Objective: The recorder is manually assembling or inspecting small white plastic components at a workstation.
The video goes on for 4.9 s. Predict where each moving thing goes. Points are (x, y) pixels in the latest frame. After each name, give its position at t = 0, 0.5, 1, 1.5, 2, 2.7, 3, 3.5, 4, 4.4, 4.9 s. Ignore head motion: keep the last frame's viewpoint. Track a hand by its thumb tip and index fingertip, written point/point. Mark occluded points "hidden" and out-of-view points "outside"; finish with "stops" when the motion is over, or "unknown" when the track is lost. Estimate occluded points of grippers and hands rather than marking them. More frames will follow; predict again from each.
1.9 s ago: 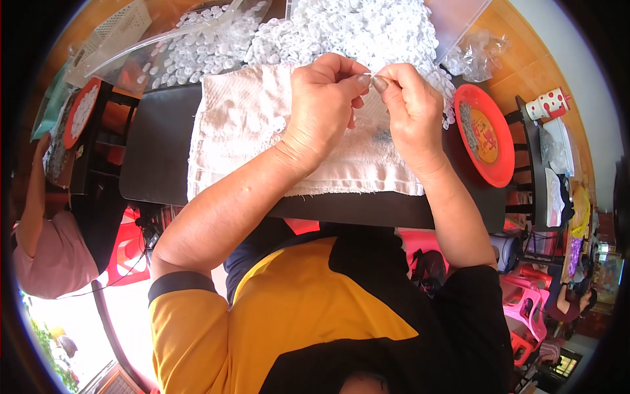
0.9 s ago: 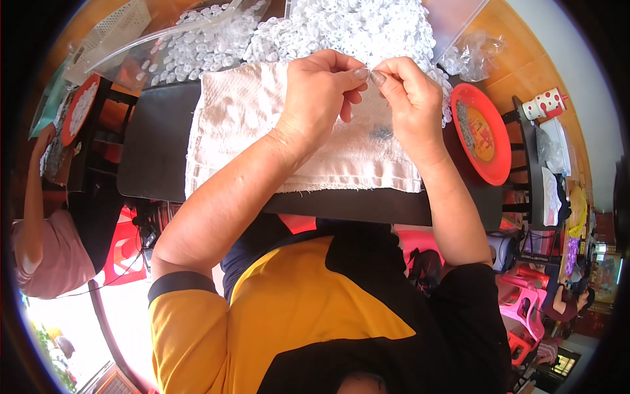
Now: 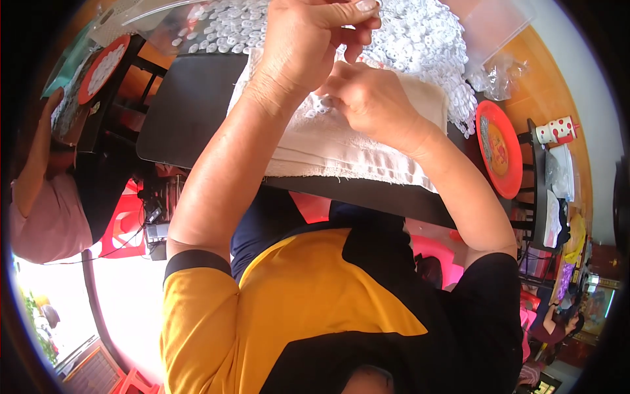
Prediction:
small white plastic piece: (379, 6) (381, 39) (386, 65) (388, 70) (398, 75) (425, 77) (427, 81) (423, 80) (424, 79) (422, 77) (427, 80)
small white plastic piece: hidden hidden (413, 98) (404, 102) (414, 75) (436, 75) (441, 78) (428, 77) (425, 75) (426, 73) (434, 80)
left hand: outside/(366, 4) (375, 33)/(375, 39) (382, 59)/(380, 63) (382, 64)/(381, 68) (391, 72)/(390, 73) (417, 72)/(416, 74) (422, 76)/(420, 78) (420, 77)/(417, 80) (421, 78)/(416, 80) (417, 74)/(415, 76) (432, 84)/(431, 71)
right hand: (335, 99)/(329, 95) (400, 86)/(398, 81) (436, 90)/(430, 83) (409, 98)/(412, 96) (420, 74)/(412, 71) (443, 76)/(437, 68) (445, 78)/(440, 69) (434, 78)/(427, 72) (436, 78)/(425, 70) (435, 79)/(424, 72) (447, 82)/(432, 86)

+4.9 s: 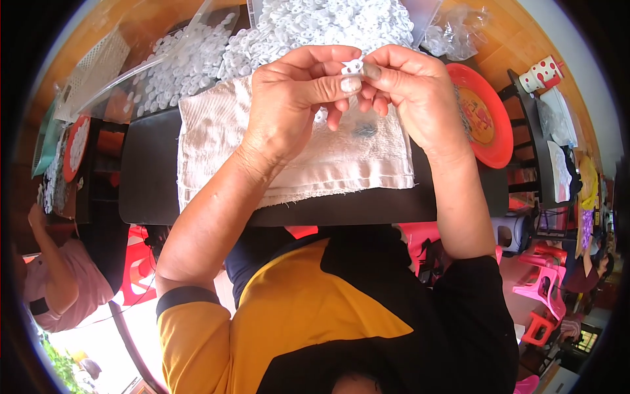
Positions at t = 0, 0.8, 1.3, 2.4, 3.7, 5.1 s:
small white plastic piece: (348, 70) (350, 85) (342, 80) hidden hidden hidden
small white plastic piece: (355, 67) (353, 82) (343, 78) hidden hidden hidden
small white plastic piece: hidden hidden hidden (323, 104) (356, 107) hidden
left hand: (352, 73)/(352, 57) (362, 94)/(354, 76) (357, 84)/(347, 77) (325, 107)/(328, 99) (349, 101)/(349, 103) (321, 136)/(315, 126)
right hand: (371, 64)/(359, 73) (366, 77)/(358, 97) (360, 78)/(352, 96) (363, 123)/(362, 118) (362, 106)/(362, 99) (358, 73)/(355, 72)

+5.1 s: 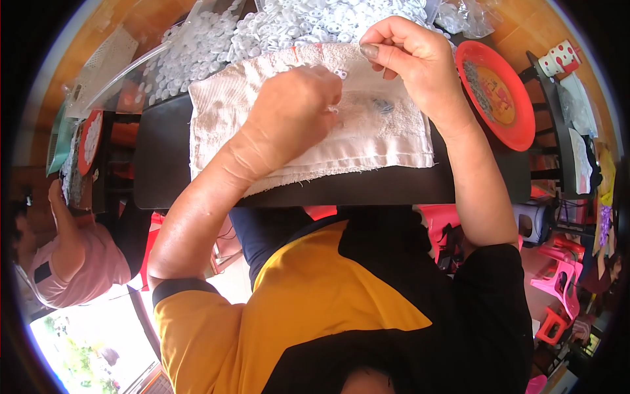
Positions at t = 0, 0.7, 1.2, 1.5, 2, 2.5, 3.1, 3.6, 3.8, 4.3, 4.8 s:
small white plastic piece: hidden (347, 48) (347, 52) (343, 51) (344, 56) (342, 53) (341, 57) (341, 55) (340, 58) (339, 55) (332, 51)
left hand: (335, 113)/(328, 103) (338, 50)/(341, 55) (341, 52)/(345, 53) (339, 54)/(341, 53) (344, 59)/(344, 60) (333, 56)/(334, 54) (338, 60)/(338, 63) (337, 58)/(336, 61) (338, 57)/(337, 61) (334, 58)/(335, 62) (327, 51)/(329, 55)
right hand: (369, 48)/(367, 47) (364, 48)/(361, 56) (360, 48)/(360, 59) (358, 50)/(358, 61) (356, 54)/(359, 61) (348, 47)/(346, 57) (354, 52)/(353, 56) (350, 45)/(346, 53) (362, 42)/(360, 45) (354, 51)/(351, 46) (342, 48)/(340, 53)

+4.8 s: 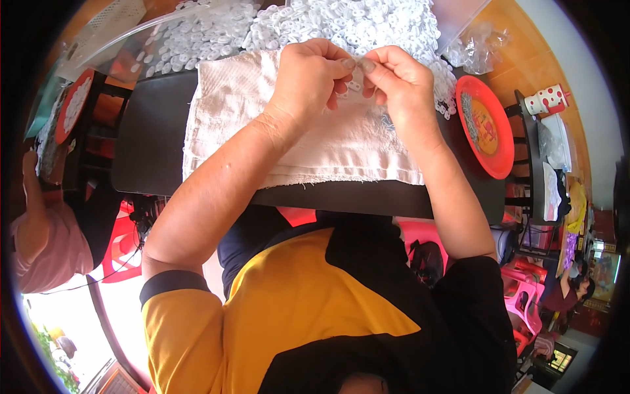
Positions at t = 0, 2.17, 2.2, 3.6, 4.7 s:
small white plastic piece: (354, 62) (364, 67) (362, 67) (372, 72) (376, 79)
small white plastic piece: hidden (383, 64) (381, 63) (380, 69) (377, 77)
left hand: (350, 61)/(350, 65) (357, 65)/(356, 71) (357, 64)/(356, 71) (378, 80)/(377, 62) (384, 93)/(384, 72)
right hand: (366, 61)/(362, 66) (391, 65)/(382, 63) (391, 65)/(382, 62) (390, 69)/(382, 75) (392, 70)/(380, 85)

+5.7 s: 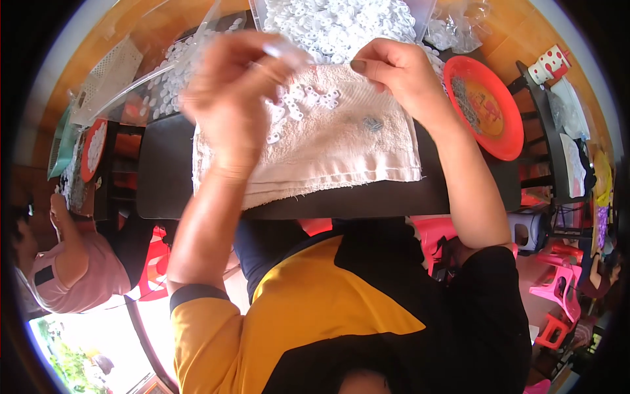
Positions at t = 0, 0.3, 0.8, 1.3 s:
small white plastic piece: (285, 52) (165, 11) hidden hidden
small white plastic piece: (287, 52) (166, 11) hidden hidden
left hand: (286, 49)/(275, 42) (163, 15)/(156, 7) unknown
right hand: (356, 63)/(354, 71) (359, 84)/(351, 83) (369, 107)/(366, 109) (363, 111)/(359, 112)

